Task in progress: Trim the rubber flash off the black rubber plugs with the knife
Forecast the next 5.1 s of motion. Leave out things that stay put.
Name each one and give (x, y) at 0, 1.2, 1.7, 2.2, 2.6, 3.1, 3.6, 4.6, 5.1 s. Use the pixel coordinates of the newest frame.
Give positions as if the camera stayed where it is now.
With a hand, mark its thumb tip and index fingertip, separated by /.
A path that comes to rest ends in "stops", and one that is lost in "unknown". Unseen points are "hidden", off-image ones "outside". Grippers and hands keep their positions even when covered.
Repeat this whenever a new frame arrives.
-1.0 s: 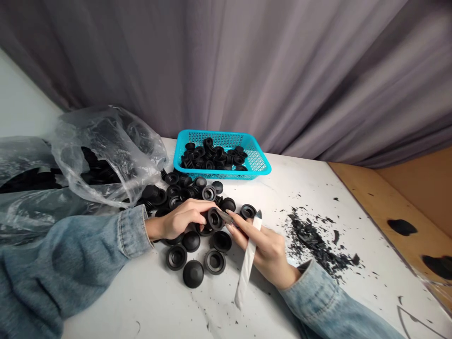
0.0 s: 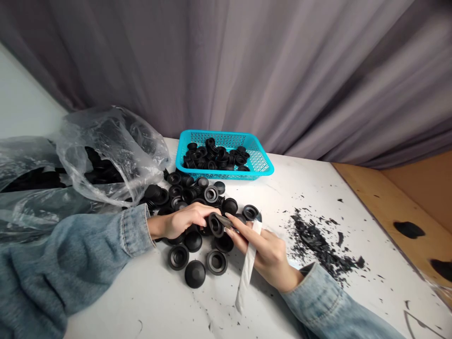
knife with white-wrapped handle: (249, 263) (244, 271) (242, 272) (249, 268) (256, 257) (258, 254) (257, 256) (262, 242) (258, 240)
pink thread snips: (227, 223) (219, 233) (216, 238) (226, 230) (235, 217) (237, 214) (236, 214) (249, 202) (245, 200)
black rubber plug: (215, 224) (205, 238) (198, 244) (201, 233) (203, 226) (206, 212) (213, 209) (219, 196) (203, 140)
left hand: (207, 224)/(214, 230) (212, 231)/(200, 247) (208, 236)/(186, 243) unknown
right hand: (234, 233)/(227, 217) (228, 242)/(219, 225) (226, 246)/(216, 225) (232, 238)/(222, 222) (237, 225)/(231, 211) (238, 220)/(233, 207) (237, 222)/(232, 208) (247, 208)/(239, 198) (244, 208)/(236, 199)

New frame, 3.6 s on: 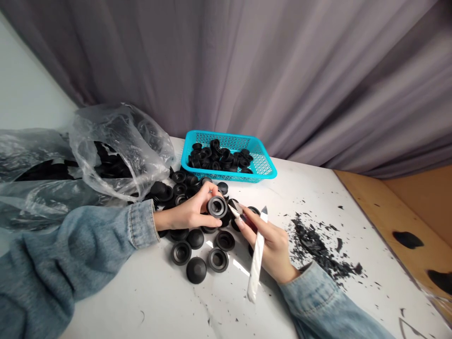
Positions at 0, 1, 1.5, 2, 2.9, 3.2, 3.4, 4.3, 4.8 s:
knife with white-wrapped handle: (258, 254) (263, 242) (259, 239) (263, 237) (263, 251) (268, 257) (266, 253) (261, 274) (273, 277)
pink thread snips: (239, 213) (259, 206) (257, 205) (261, 203) (251, 210) (254, 215) (261, 222) (253, 237) (257, 230)
black rubber plug: (217, 207) (220, 193) (207, 141) (202, 157) stops
black ribbed rubber plug: hidden hidden hidden (222, 222) (224, 217) (224, 214) (229, 220) (225, 231) (226, 230)
left hand: (222, 223)/(216, 200) (221, 205)/(222, 197) (215, 140)/(218, 136) (224, 239)/(229, 216) (229, 234)/(237, 210) (228, 231)/(236, 207) (231, 233)/(237, 207) (244, 261)/(245, 232) (239, 256)/(245, 207)
right hand: (240, 221)/(235, 208) (250, 208)/(242, 198) (248, 208)/(240, 199) (252, 204)/(242, 198) (245, 214)/(240, 204) (247, 217)/(245, 215) (242, 222)/(261, 232) (237, 236)/(257, 245) (235, 229)/(249, 239)

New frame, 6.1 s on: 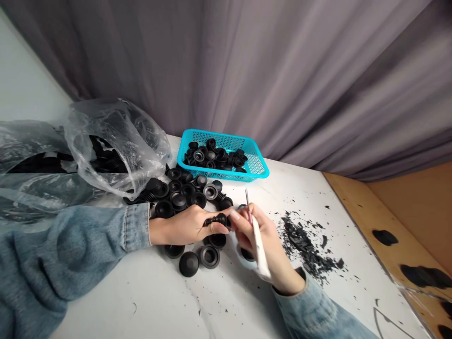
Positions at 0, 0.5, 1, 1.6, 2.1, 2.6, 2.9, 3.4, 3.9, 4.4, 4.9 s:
knife with white-wrapped handle: (259, 246) (245, 224) (332, 173) (252, 185) (254, 185) (258, 189) (257, 198) (277, 176) (267, 188) (264, 188) (260, 184)
pink thread snips: (249, 211) (232, 204) (232, 215) stops
black ribbed rubber plug: (218, 221) (214, 228) (208, 211) (210, 209) (211, 208) (211, 208) (210, 207) (211, 210) (211, 216) (212, 212) (213, 211)
left hand: (228, 229)/(233, 222) (229, 235)/(224, 248) (226, 213)/(223, 236) (230, 214)/(225, 228) (232, 212)/(224, 229) (232, 216)/(228, 228) (231, 213)/(225, 230) (230, 213)/(215, 239) (225, 225)/(221, 236) (229, 218)/(224, 233) (232, 214)/(222, 231)
right hand: (233, 210)/(248, 223) (234, 209)/(233, 204) (260, 162)/(247, 179) (215, 199)/(228, 206) (212, 200)/(229, 207) (212, 202)/(224, 211) (212, 197)/(216, 207) (223, 193)/(233, 201) (217, 205)/(234, 215) (214, 204)/(226, 213) (215, 202)/(228, 210)

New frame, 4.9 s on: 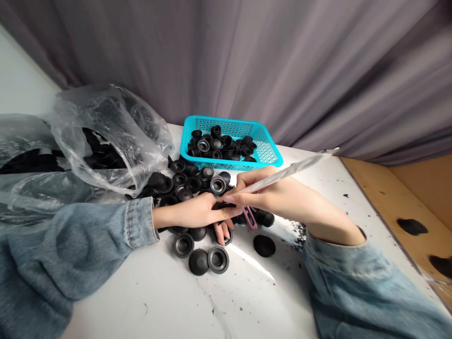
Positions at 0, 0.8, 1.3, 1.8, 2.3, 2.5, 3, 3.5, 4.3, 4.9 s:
knife with white-wrapped handle: (280, 175) (274, 204) (275, 173) (278, 174) (269, 184) (298, 168) (289, 285) (294, 290) (317, 240) (324, 230)
black ribbed rubber plug: (222, 206) (219, 202) (224, 203) (222, 204) (221, 204) (221, 208) (223, 221) (222, 221) (219, 211) (221, 209)
left hand: (246, 210)/(234, 228) (245, 206)/(234, 223) (246, 209)/(233, 228) (244, 210)/(240, 224) (248, 210)/(233, 226) (245, 213)/(229, 235) (239, 243)/(233, 237) (234, 235)/(221, 241) (240, 227)/(240, 215) (239, 220)/(246, 211)
right hand: (226, 197)/(241, 207) (228, 199)/(230, 211) (224, 191)/(238, 198) (224, 197)/(238, 205) (222, 196)/(236, 207) (230, 177)/(250, 189) (259, 241)/(254, 212) (261, 237)/(258, 207) (275, 203)/(259, 193) (270, 197)/(257, 193)

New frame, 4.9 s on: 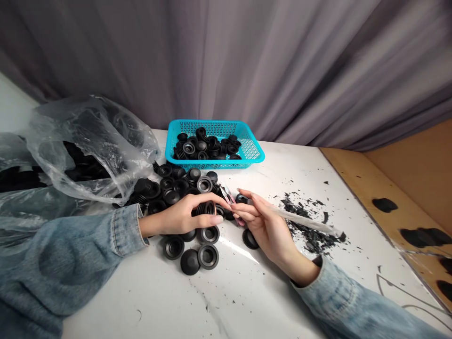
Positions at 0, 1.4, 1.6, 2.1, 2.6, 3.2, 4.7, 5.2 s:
knife with white-wrapped handle: (300, 219) (274, 260) (282, 246) (274, 260) (272, 261) (277, 257) (279, 236) (280, 262)
black ribbed rubber plug: (206, 210) (208, 233) (207, 230) (210, 232) (215, 228) (219, 222) (200, 211) (216, 225)
left hand: (222, 219)/(230, 209) (226, 270)/(238, 241) (222, 263)/(243, 224) (225, 269)/(239, 202) (227, 252)/(235, 201) (227, 238)/(234, 202) (207, 219)/(206, 208) (235, 259)/(218, 214)
right hand: (252, 194)/(241, 191) (231, 226)/(227, 236) (238, 216)/(229, 238) (226, 233)/(224, 240) (227, 228)/(228, 237) (232, 222)/(227, 231) (234, 213)/(235, 227) (229, 225)/(229, 234)

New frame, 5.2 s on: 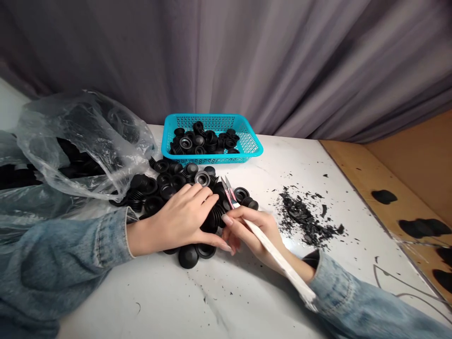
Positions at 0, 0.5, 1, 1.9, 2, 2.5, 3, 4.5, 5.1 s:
knife with white-wrapped handle: (275, 254) (285, 249) (252, 257) (275, 253) (277, 244) (274, 241) (277, 236) (292, 223) (276, 251)
black ribbed rubber plug: (213, 219) (216, 221) (217, 213) (220, 211) (221, 212) (218, 213) (217, 215) (210, 215) (213, 221)
left hand: (231, 252)/(215, 208) (229, 249)/(210, 223) (231, 241)/(224, 205) (221, 221)/(229, 205) (223, 224)/(229, 206) (221, 222)/(223, 209) (218, 217)/(218, 213) (216, 216)/(215, 217) (217, 220)/(216, 219)
right hand: (225, 219)/(225, 228) (230, 215)/(233, 236) (232, 227)/(223, 222) (231, 216)/(231, 222) (233, 212)/(231, 222) (229, 210)/(227, 228) (231, 210)/(230, 230) (234, 214)/(245, 227) (236, 214)/(228, 221)

